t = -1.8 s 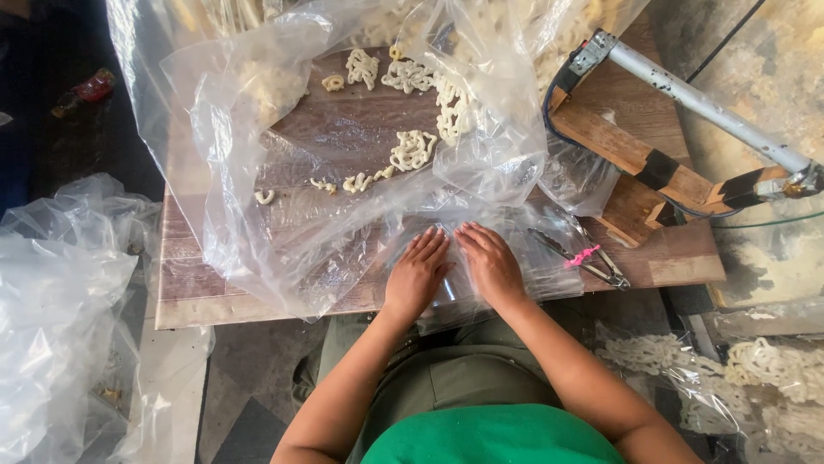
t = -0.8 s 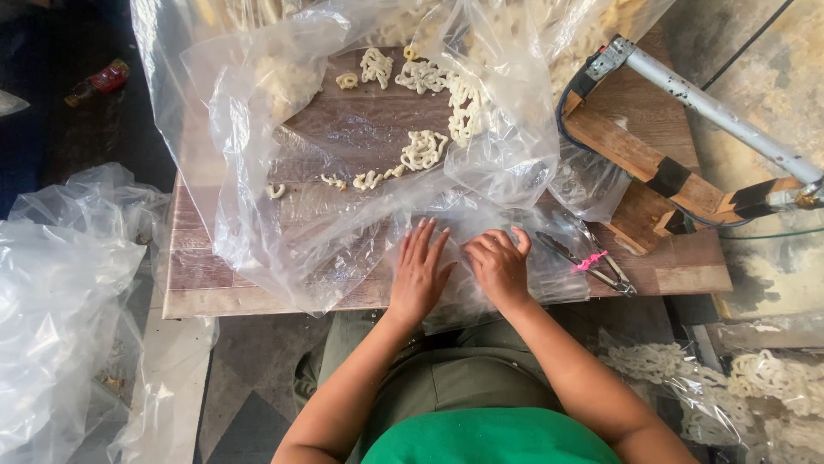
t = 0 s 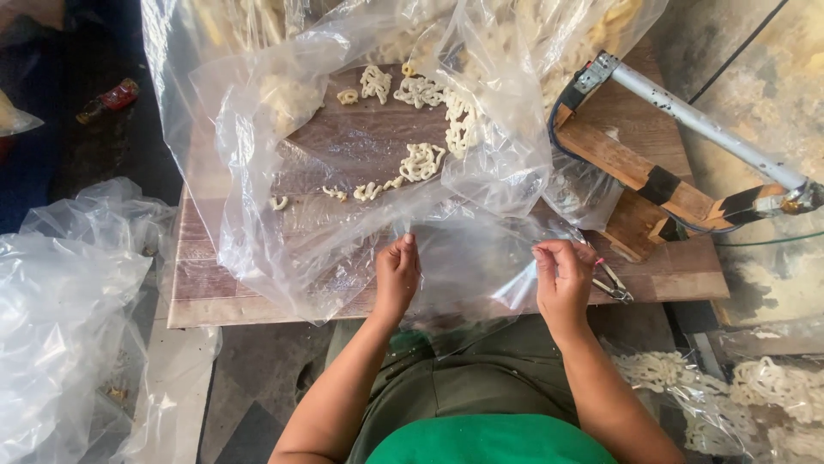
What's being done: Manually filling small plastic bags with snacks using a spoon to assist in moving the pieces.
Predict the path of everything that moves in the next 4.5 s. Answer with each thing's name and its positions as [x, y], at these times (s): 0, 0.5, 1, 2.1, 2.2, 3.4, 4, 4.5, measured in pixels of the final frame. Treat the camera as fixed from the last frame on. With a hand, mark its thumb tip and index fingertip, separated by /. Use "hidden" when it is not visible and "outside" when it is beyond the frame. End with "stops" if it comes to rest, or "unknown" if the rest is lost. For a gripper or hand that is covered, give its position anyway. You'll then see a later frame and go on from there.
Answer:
metal tongs with pink band: [601, 271] [601, 271] [601, 271] [471, 223] [446, 192] [431, 51] [447, 127] [434, 123]
small clear plastic bag: [474, 267] [477, 269] [484, 273] [364, 218] [352, 221] [360, 218] [356, 221] [372, 220]
heap of curly crackers: hidden hidden hidden hidden hidden hidden [350, 94] [345, 130]
left hand: [411, 236]/[419, 265] [419, 245]/[422, 265] [506, 319]/[492, 296] [396, 238]/[397, 226] [397, 239]/[400, 228] [400, 241]/[403, 228] stops
right hand: [533, 247]/[532, 248] [518, 258]/[524, 253] [493, 293]/[505, 286] [479, 251]/[478, 209] [458, 213]/[460, 170] [440, 43]/[443, 50] [463, 135]/[477, 127] [447, 127]/[459, 123]

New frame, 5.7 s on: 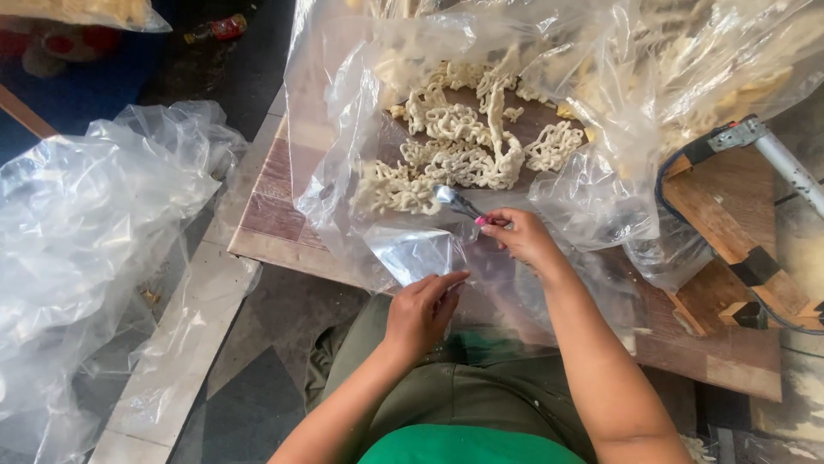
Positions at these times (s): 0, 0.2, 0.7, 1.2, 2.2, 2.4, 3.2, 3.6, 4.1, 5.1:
metal tongs with pink band: [476, 217] [532, 232] [580, 311] [574, 287] [574, 280] [576, 276] [567, 307] [535, 333] [569, 349] [604, 341]
small clear plastic bag: [418, 258] [410, 246] [423, 236] [438, 251] [443, 220] [471, 207] [455, 228] [474, 247] [511, 308] [494, 280]
white curly cracker: [409, 193] [457, 195] [514, 248] [429, 252] [436, 218] [465, 207] [449, 229] [458, 253] hidden hidden
white curly cracker: hidden hidden [455, 172] [455, 172] [562, 233] [576, 226] [528, 256] [504, 262] hidden hidden
left hand: [454, 289]/[466, 274] [449, 275]/[458, 257] [461, 224]/[457, 207] [483, 265]/[495, 248] [495, 216]/[499, 187] [518, 228]/[524, 189] [502, 249]/[510, 216] [537, 271]/[541, 242] [527, 335]/[556, 276] [495, 297]/[490, 259]
right hand: [487, 230]/[490, 220] [535, 249]/[537, 235] [585, 331]/[582, 312] [566, 302]/[576, 275] [572, 298]/[570, 280] [569, 299]/[567, 283] [573, 330]/[577, 302] [544, 345]/[538, 325] [581, 365]/[573, 337] outside

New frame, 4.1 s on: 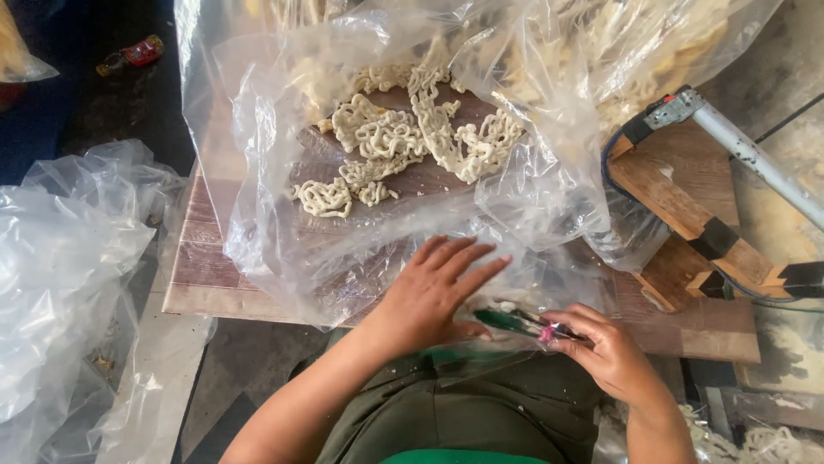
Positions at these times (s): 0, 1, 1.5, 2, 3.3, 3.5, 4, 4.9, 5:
metal tongs with pink band: [541, 330] [622, 322] stops
small clear plastic bag: [470, 307] [452, 279] [466, 279] [525, 296] [663, 262] [677, 249] [679, 244] [619, 330] [608, 340]
left hand: [490, 331]/[508, 267] [455, 297]/[445, 257] [470, 297]/[460, 259] [520, 318]/[522, 277] [656, 218]/[662, 216] [697, 172]/[695, 177] [701, 160]/[694, 167] [601, 298]/[598, 261] [624, 360]/[606, 277]
right hand: [555, 344]/[542, 317] outside unknown

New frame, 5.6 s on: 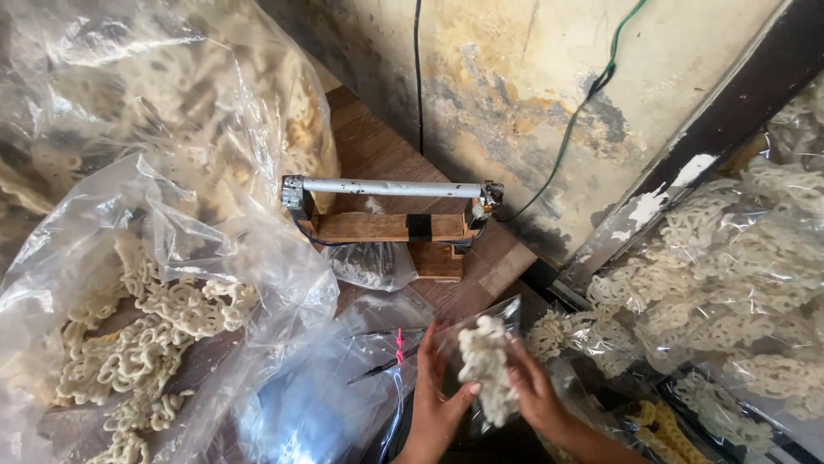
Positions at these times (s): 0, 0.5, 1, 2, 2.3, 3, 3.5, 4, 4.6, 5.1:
small clear plastic bag: [487, 365] [599, 319] hidden hidden hidden hidden hidden hidden hidden hidden
small clear plastic bag: hidden hidden hidden [339, 383] [346, 373] [347, 371] [366, 396] [344, 404] [325, 443] outside
left hand: [474, 380]/[435, 330] [383, 394]/[364, 356] [372, 447]/[339, 409] [340, 434]/[307, 402] [342, 428]/[298, 395] [332, 423]/[287, 396] [333, 434]/[316, 414] [317, 426]/[320, 442] outside/[327, 452] outside
right hand: [520, 367]/[517, 340] [643, 295]/[626, 267] [475, 419]/[484, 422] [339, 353]/[348, 347] [366, 328]/[369, 325] [370, 326]/[371, 327] [411, 362]/[404, 354] [371, 402]/[368, 370] [394, 375]/[388, 335] [427, 341]/[420, 306]

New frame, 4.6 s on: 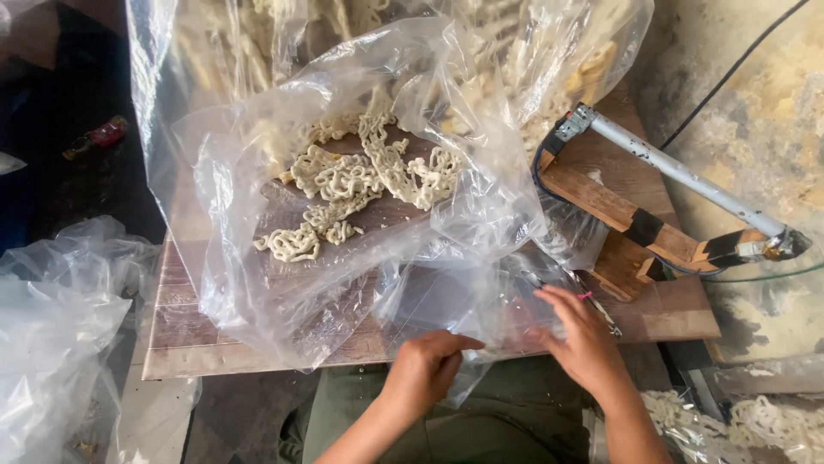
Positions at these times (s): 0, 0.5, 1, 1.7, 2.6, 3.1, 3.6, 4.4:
metal tongs with pink band: [583, 296] [551, 315] [416, 221] [521, 322] [502, 317] [461, 238] [391, 213] [579, 247]
small clear plastic bag: [479, 338] [368, 313] [372, 304] [376, 296] [421, 305] [330, 285] [380, 325] [410, 361]
white curly cracker: [388, 157] [388, 157] [398, 161] [440, 282] [433, 307] [334, 283] [383, 320] [411, 375]
white curly cracker: hidden hidden hidden [336, 198] [336, 198] [336, 198] [335, 197] [473, 237]
left hand: [455, 364]/[479, 346] [348, 322]/[346, 299] [357, 310]/[357, 283] [360, 279]/[358, 256] [440, 340]/[433, 295] [354, 305]/[300, 272] [356, 327]/[375, 301] [386, 371]/[417, 358]
right hand: [533, 332]/[544, 298] [568, 328]/[579, 296] [454, 230]/[455, 212] [556, 324]/[537, 314] [524, 328]/[507, 319] [487, 265]/[479, 228] [427, 231]/[418, 205] [598, 257]/[590, 237]

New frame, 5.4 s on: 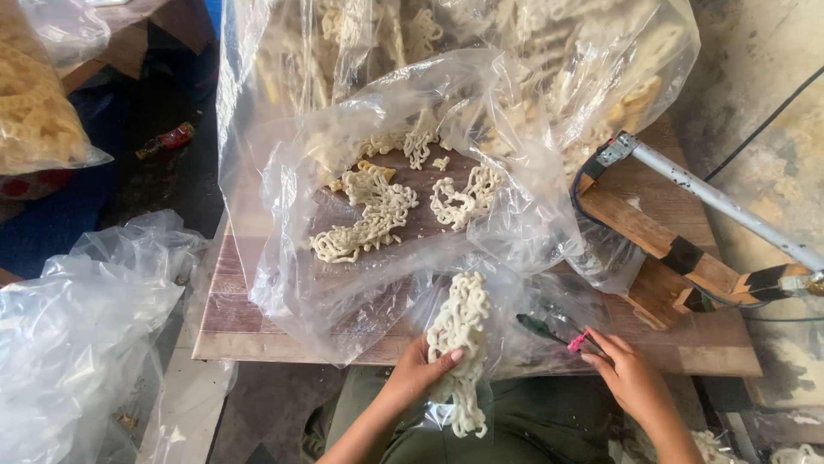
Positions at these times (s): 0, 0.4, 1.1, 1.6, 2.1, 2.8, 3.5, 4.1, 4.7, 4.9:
metal tongs with pink band: [574, 340] [592, 348] stops
small clear plastic bag: [457, 354] [496, 399] [534, 352] [576, 336] [647, 269] [650, 267] [600, 293] [571, 333] [589, 387] [697, 442]
white curly cracker: [461, 389] [494, 431] hidden hidden hidden hidden hidden hidden hidden hidden
white curly cracker: [461, 316] [499, 366] hidden hidden hidden hidden hidden hidden hidden hidden
left hand: [457, 356]/[458, 342] [501, 395]/[497, 360] [527, 326]/[539, 309] [555, 280]/[573, 272] [648, 209]/[646, 215] [652, 189]/[648, 197] [575, 262]/[581, 267] [532, 298]/[533, 283] [615, 420]/[593, 349] [637, 455]/[631, 372]
right hand: [590, 355]/[591, 322] [515, 367]/[511, 337] [579, 338]/[572, 325] [649, 310]/[642, 284] [741, 271]/[730, 269] [759, 254]/[751, 253] [741, 305]/[704, 315] [555, 362]/[588, 328] [583, 421]/[611, 386] outside/[732, 443]

